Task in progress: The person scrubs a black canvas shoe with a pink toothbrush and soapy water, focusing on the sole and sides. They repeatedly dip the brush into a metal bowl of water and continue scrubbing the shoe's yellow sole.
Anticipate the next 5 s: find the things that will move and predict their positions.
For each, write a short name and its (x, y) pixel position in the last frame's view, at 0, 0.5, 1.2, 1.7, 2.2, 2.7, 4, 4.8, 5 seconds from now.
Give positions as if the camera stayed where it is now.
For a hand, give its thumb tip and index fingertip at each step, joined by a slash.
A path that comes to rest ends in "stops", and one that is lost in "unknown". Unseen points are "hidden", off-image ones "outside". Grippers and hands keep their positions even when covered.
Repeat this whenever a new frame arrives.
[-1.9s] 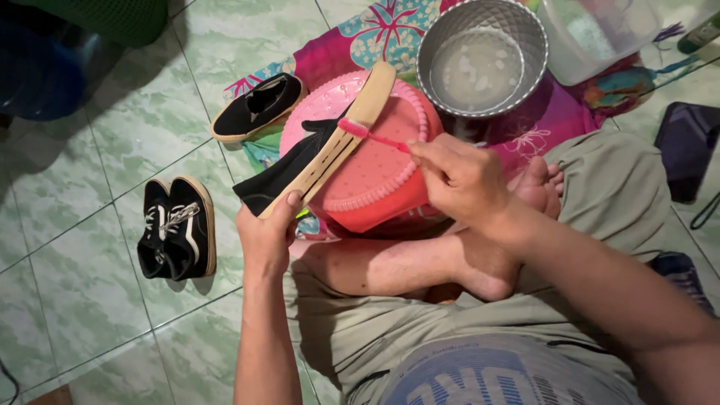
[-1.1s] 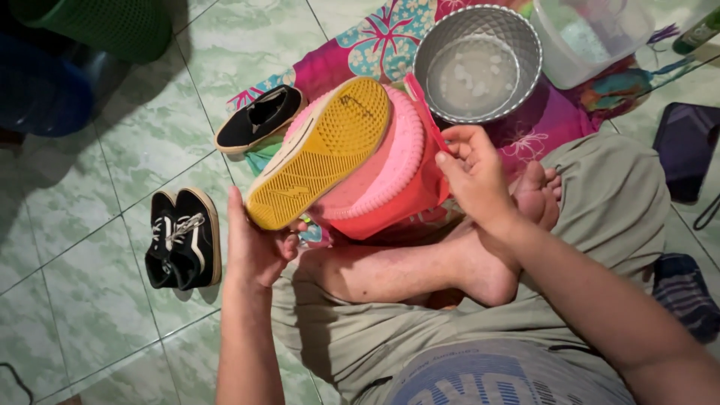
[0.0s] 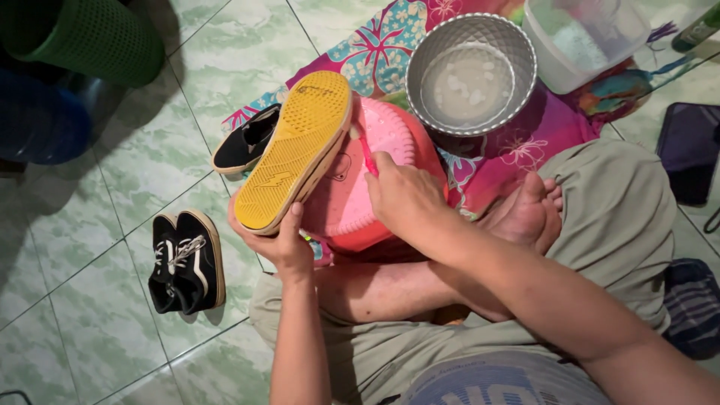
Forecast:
black slip-on shoe with yellow sole: (294, 152) (313, 152) (325, 164) (291, 167) (309, 184) (320, 150) (341, 96) (333, 100) (384, 115)
pink toothbrush: (369, 159) (393, 172) stops
left hand: (301, 204)/(234, 193) (311, 197)/(252, 186) (315, 223)/(264, 202) (291, 228)/(237, 218) (327, 244)/(261, 242) (381, 197)/(347, 196) (466, 190)/(486, 191) (495, 213)/(499, 208) (579, 252)/(594, 197)
right hand: (368, 176)/(377, 163) (392, 127)/(391, 111) (623, 238)/(678, 201) (601, 230)/(624, 253) (440, 197)/(423, 189) (685, 155)/outside (656, 153)/outside (619, 159)/(605, 169) (601, 166)/(601, 177)

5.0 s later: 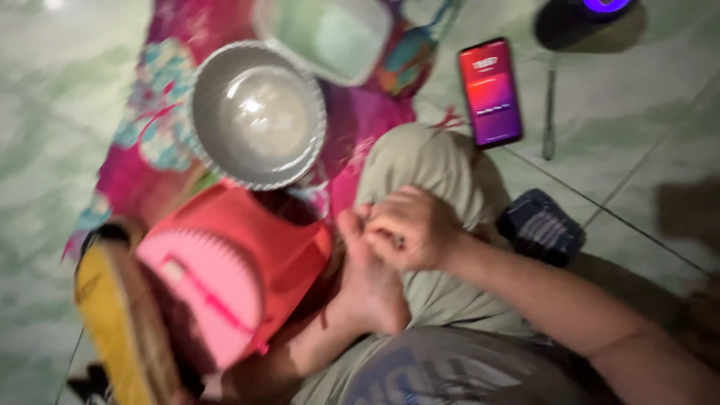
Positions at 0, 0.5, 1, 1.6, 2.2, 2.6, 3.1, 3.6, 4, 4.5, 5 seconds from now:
black slip-on shoe with yellow sole: (126, 326) (108, 369) (108, 370) (115, 356) (112, 363) (114, 364) stops
pink toothbrush: (214, 300) (181, 307) (177, 302) (179, 315) (235, 170) (252, 112) (256, 146) (260, 135) (255, 134) (293, 148) (281, 135)
left hand: (402, 293)/(391, 232) (168, 402)/outside (172, 404)/outside outside outside outside outside outside outside outside outside
right hand: (369, 228)/(376, 233) (174, 359)/(189, 330) (192, 326)/(185, 320) (199, 339)/(186, 328) (256, 201)/(241, 188) (271, 125)/(270, 122) (275, 157)/(273, 152) (286, 156)/(286, 149) (273, 157)/(278, 152) (298, 157)/(317, 164) (303, 150)/(305, 146)

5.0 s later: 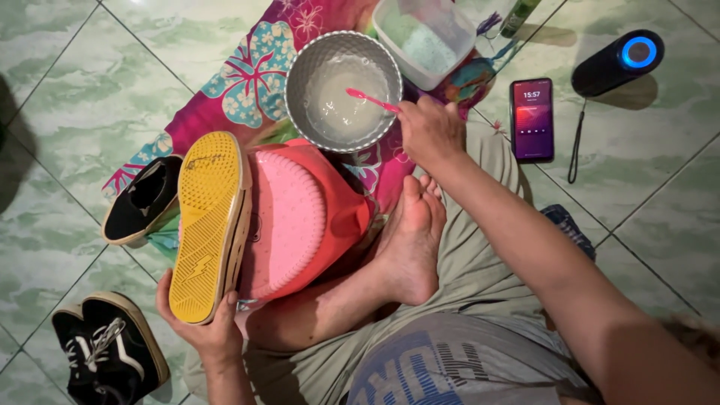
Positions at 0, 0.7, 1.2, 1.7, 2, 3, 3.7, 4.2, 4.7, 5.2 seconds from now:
black slip-on shoe with yellow sole: (210, 227) (213, 225) (215, 223) (220, 221) (226, 221) stops
pink toothbrush: (381, 104) (390, 115) (382, 106) (386, 116) (346, 116) (242, 181) (261, 160) (253, 158) (234, 176) (228, 219)
left hand: (228, 294)/(166, 277) (226, 303)/(174, 275) (236, 302)/(172, 269) (238, 298)/(181, 255) (253, 305)/(187, 252) (241, 302)/(184, 250) (241, 304)/(185, 251) (237, 302)/(183, 251) stops
right hand: (403, 115)/(403, 114) (407, 116)/(408, 119) (410, 115)/(409, 122) (411, 118)/(408, 125) (377, 141)/(360, 122) (286, 192)/(251, 186) (306, 157)/(277, 159) (291, 153)/(261, 156) (283, 155)/(243, 172) (286, 197)/(232, 213)

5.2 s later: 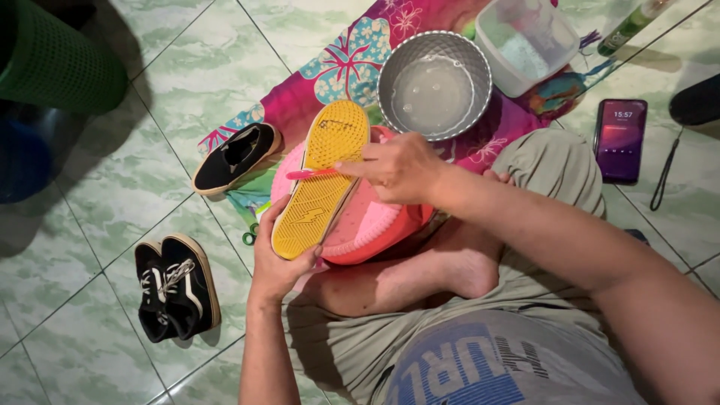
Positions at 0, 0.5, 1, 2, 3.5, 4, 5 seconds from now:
pink toothbrush: (325, 172) (330, 139) (328, 125) (366, 92) (378, 113) (351, 134) (335, 148)
left hand: (313, 248)/(275, 193) (311, 248)/(273, 193) (320, 248)/(287, 202) (321, 249)/(288, 203) (322, 250)/(290, 202) (322, 250)/(291, 202) (316, 251)/(278, 197)
right hand: (377, 163)/(331, 167) (375, 127)/(334, 135) (341, 108)/(342, 115) (379, 88)/(379, 93) (395, 102)/(392, 104) (367, 115)/(367, 121) (348, 136)/(354, 130)

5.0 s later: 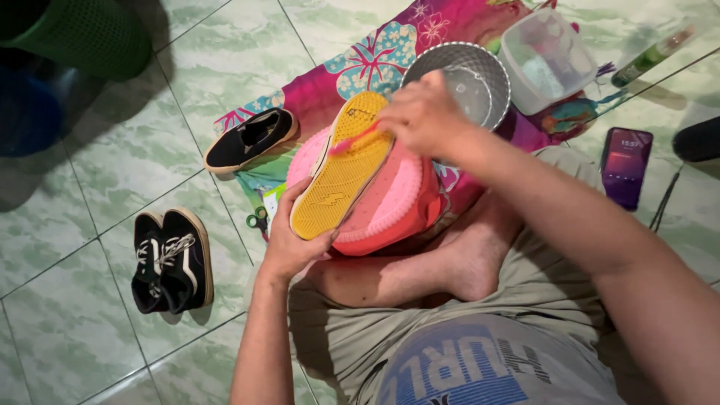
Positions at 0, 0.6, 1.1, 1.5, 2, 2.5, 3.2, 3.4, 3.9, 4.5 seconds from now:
pink toothbrush: (360, 137) (381, 133) (393, 144) (402, 126) (405, 107) (375, 110) (361, 134) (389, 92) (353, 152) (353, 160)
right hand: (375, 127)/(381, 122) (398, 130)/(403, 127) (411, 140)/(414, 138) (423, 123)/(421, 125) (418, 115)/(419, 117) (388, 116)/(394, 116) (384, 120)/(387, 133) (406, 92)/(406, 100) (371, 148)/(377, 144) (374, 156)/(379, 153)

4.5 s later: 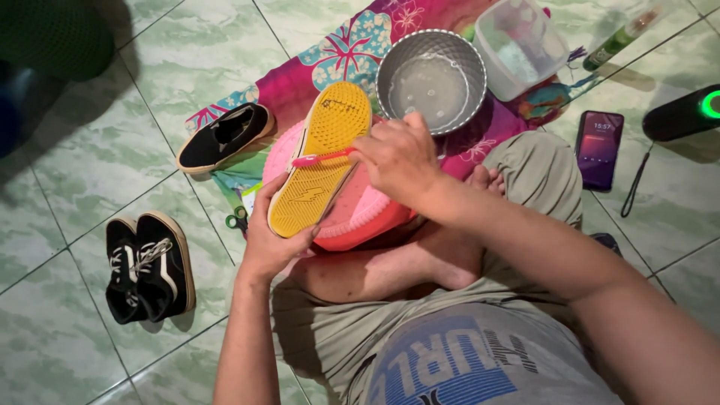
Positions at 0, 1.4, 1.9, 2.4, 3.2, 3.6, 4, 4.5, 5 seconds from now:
pink toothbrush: (330, 156) (358, 123) (354, 96) (360, 121) (389, 120) (389, 116) (349, 133) (340, 158) (336, 140)
right hand: (351, 152)/(356, 148) (382, 129)/(379, 126) (374, 116)/(356, 101) (387, 140)/(365, 120) (407, 145)/(394, 126) (405, 143)/(391, 124) (376, 145)/(356, 132) (371, 169)/(345, 151) (366, 151)/(340, 138)

